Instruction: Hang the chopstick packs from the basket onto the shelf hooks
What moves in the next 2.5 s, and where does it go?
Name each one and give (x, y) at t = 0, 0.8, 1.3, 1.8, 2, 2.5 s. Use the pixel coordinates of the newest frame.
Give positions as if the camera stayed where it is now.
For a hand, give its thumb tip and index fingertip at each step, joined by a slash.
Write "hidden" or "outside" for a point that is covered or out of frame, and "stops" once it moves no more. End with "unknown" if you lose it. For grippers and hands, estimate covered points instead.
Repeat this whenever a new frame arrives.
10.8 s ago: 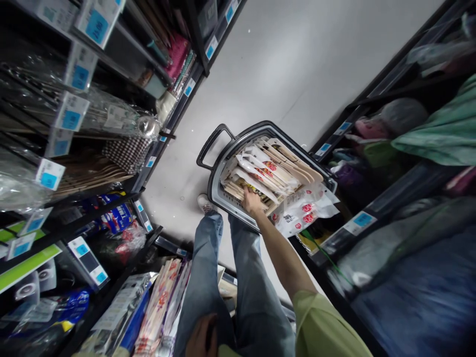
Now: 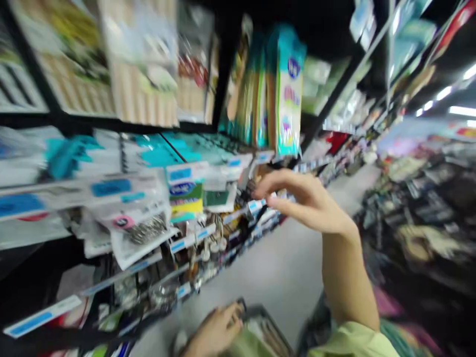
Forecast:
white bag of bamboo skewers: hidden (260, 351) outside outside outside outside
right hand: (275, 185)/(270, 177) outside outside outside outside outside

